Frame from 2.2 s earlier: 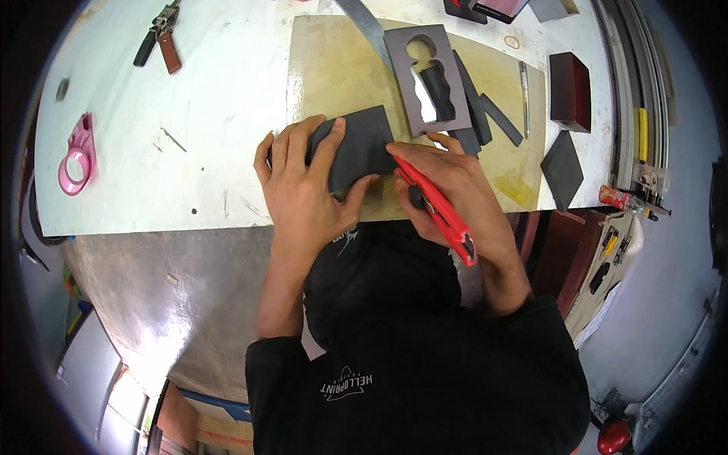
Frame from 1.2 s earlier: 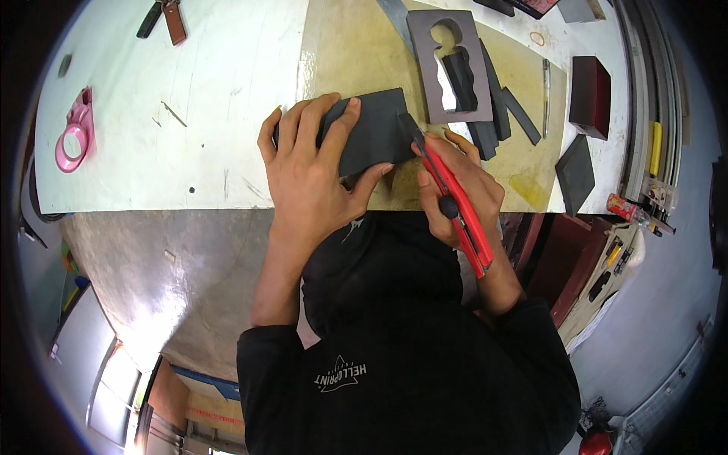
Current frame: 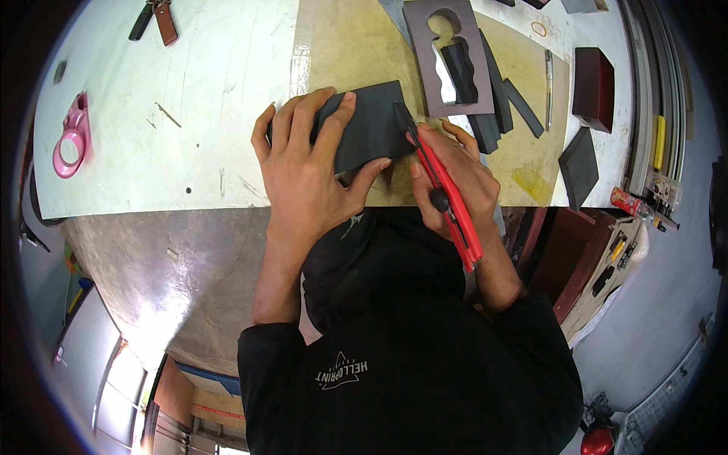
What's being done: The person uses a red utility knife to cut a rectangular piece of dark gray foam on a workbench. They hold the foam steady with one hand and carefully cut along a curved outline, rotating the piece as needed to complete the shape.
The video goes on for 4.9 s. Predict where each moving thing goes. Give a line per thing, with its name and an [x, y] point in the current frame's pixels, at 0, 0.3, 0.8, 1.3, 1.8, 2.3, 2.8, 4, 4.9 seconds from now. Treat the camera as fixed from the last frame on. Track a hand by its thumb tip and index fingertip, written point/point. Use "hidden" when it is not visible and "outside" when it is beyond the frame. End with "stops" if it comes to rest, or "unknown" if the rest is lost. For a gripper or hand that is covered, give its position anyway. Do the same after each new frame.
dark gray rectangular foam block: [349, 128] [348, 128] [356, 126] [356, 126] [359, 123] [361, 126] [357, 126] [340, 171] [334, 196]
red utility knife: [444, 193] [440, 195] [428, 196] [424, 197] [429, 193] [436, 194] [432, 197] [434, 245] [408, 256]
right hand: [418, 164]/[420, 129] [415, 165]/[416, 130] [404, 175]/[407, 128] [401, 180]/[404, 124] [410, 169]/[404, 123] [410, 181]/[405, 126] [409, 189]/[406, 131] [454, 255]/[401, 200] [425, 277]/[388, 217]

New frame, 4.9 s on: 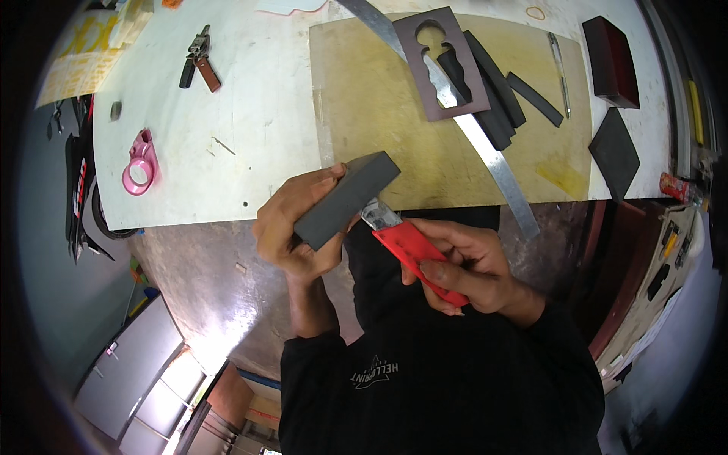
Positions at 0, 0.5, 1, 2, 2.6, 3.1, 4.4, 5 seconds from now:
dark gray rectangular foam block: [347, 200] [343, 205] [349, 196] [343, 179] [324, 167] [323, 159] [329, 177] [325, 174]
red utility knife: [414, 250] [407, 253] [407, 246] [405, 242] [388, 232] [392, 237] [394, 241] [389, 233]
left hand: [350, 198]/[329, 179] [349, 198]/[317, 185] [361, 193]/[325, 176] [354, 181]/[325, 162] [337, 179]/[311, 156] [333, 171]/[308, 154] [343, 182]/[316, 162] [340, 183]/[312, 162]
right hand: [428, 269]/[397, 217] [425, 272]/[395, 212] [425, 268]/[401, 215] [420, 261]/[402, 207] [403, 248]/[383, 195] [408, 254]/[385, 206] [412, 259]/[392, 210] [407, 250]/[388, 200]

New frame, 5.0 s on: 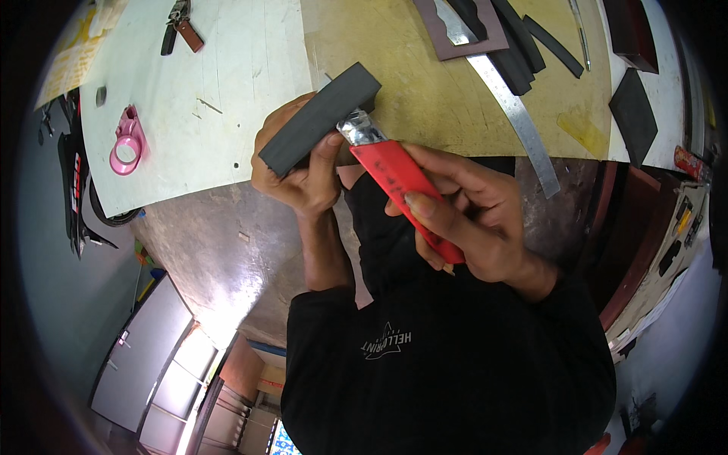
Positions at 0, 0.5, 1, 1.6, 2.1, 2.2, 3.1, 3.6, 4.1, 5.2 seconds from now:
dark gray rectangular foam block: [320, 118] [333, 130] [328, 130] [327, 131] [344, 150] [343, 150] [320, 132] [294, 98] [297, 96] [303, 95]
red utility knife: [398, 183] [406, 199] [406, 194] [400, 189] [412, 209] [411, 206] [409, 203] [436, 163] [404, 153] [420, 150]
left hand: [338, 127]/[304, 107] [354, 131]/[310, 110] [350, 132]/[308, 110] [348, 135]/[306, 111] [342, 141]/[315, 132] [343, 141]/[314, 129] [330, 126]/[294, 112] [307, 94]/[279, 87] [319, 94]/[285, 86] [327, 97]/[291, 91]
right hand: [421, 202]/[396, 144] [428, 222]/[403, 165] [427, 218]/[404, 158] [424, 210]/[397, 153] [429, 231]/[407, 174] [428, 231]/[409, 173] [430, 233]/[406, 178] [441, 215]/[443, 149] [407, 213]/[400, 151] [422, 216]/[416, 151]

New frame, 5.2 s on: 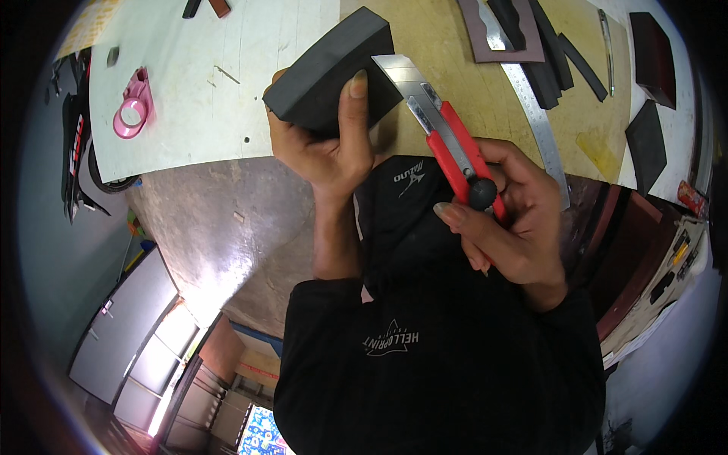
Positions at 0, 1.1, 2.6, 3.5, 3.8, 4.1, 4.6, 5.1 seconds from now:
dark gray rectangular foam block: [333, 75] [350, 93] [356, 111] [367, 113] stops
red utility knife: [450, 148] [452, 174] [421, 197] [425, 201] [419, 199] [413, 194] [420, 198] [415, 195]
left hand: [359, 81]/[322, 69] [374, 103]/[338, 87] [368, 113]/[352, 87] [378, 112]/[356, 88] [395, 115]/[358, 94] [374, 116]/[363, 97] [380, 110]/[357, 93] [378, 116]/[363, 98]
right hand: [445, 215]/[446, 149] [446, 240]/[447, 165] [418, 250]/[416, 183] [419, 249]/[419, 185] [415, 246]/[415, 184] [407, 243]/[405, 176] [416, 246]/[418, 186] [408, 244]/[406, 177]

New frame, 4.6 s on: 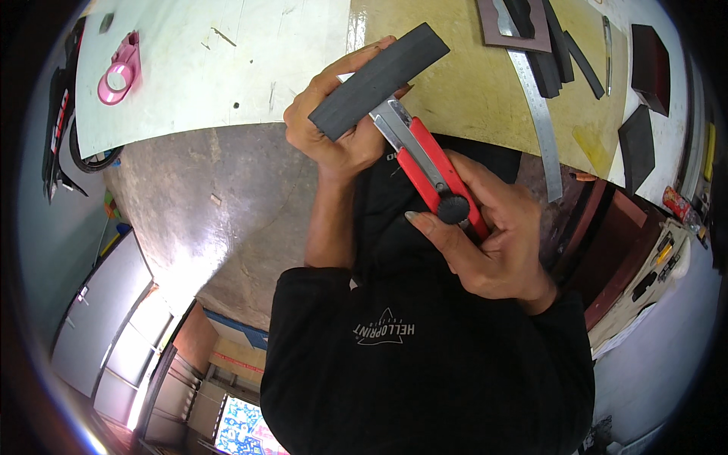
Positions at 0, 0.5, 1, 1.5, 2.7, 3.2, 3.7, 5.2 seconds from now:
dark gray rectangular foam block: [378, 80] [374, 77] [378, 83] [377, 83] [451, 146] [460, 152] [440, 94] [405, 73]
red utility knife: [427, 168] [421, 164] [425, 170] [434, 177] hidden hidden [466, 198] [534, 93]
left hand: [389, 76]/[368, 56] [386, 82]/[374, 62] [402, 80]/[371, 49] [388, 82]/[373, 50] [438, 178]/[422, 158] [466, 191]/[486, 174] [452, 116]/[454, 78] [340, 9]/[366, 37]
right hand: [419, 220]/[424, 156] [410, 218]/[413, 145] [416, 223]/[422, 154] [427, 221]/[431, 156] [450, 254]/[454, 200] [449, 249]/[452, 202] [435, 220]/[451, 180] [491, 112]/[500, 90]

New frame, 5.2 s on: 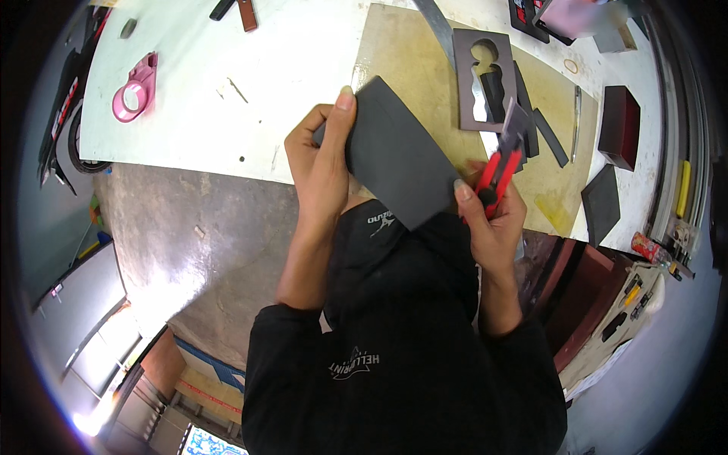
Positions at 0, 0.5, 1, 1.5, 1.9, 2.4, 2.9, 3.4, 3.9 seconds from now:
dark gray rectangular foam block: [390, 154] [396, 134] stops
red utility knife: [498, 171] [527, 212] [489, 165] [443, 169] [387, 182] [378, 185] [376, 186] [383, 188] [400, 188]
left hand: [344, 94]/[362, 119] [363, 133]/[327, 76] [409, 208]/[353, 100] [404, 207]/[356, 102] [375, 168]/[355, 107] [371, 169]/[356, 109] [374, 171]/[355, 107] [376, 167]/[355, 104] [391, 195]/[356, 102]
right hand: [459, 188]/[470, 167] [514, 351]/[531, 183] [506, 173]/[483, 125] [405, 145]/[425, 116] [370, 153]/[381, 126] [361, 159]/[372, 126] [359, 161]/[365, 129] [366, 166]/[369, 129] [381, 173]/[376, 130]

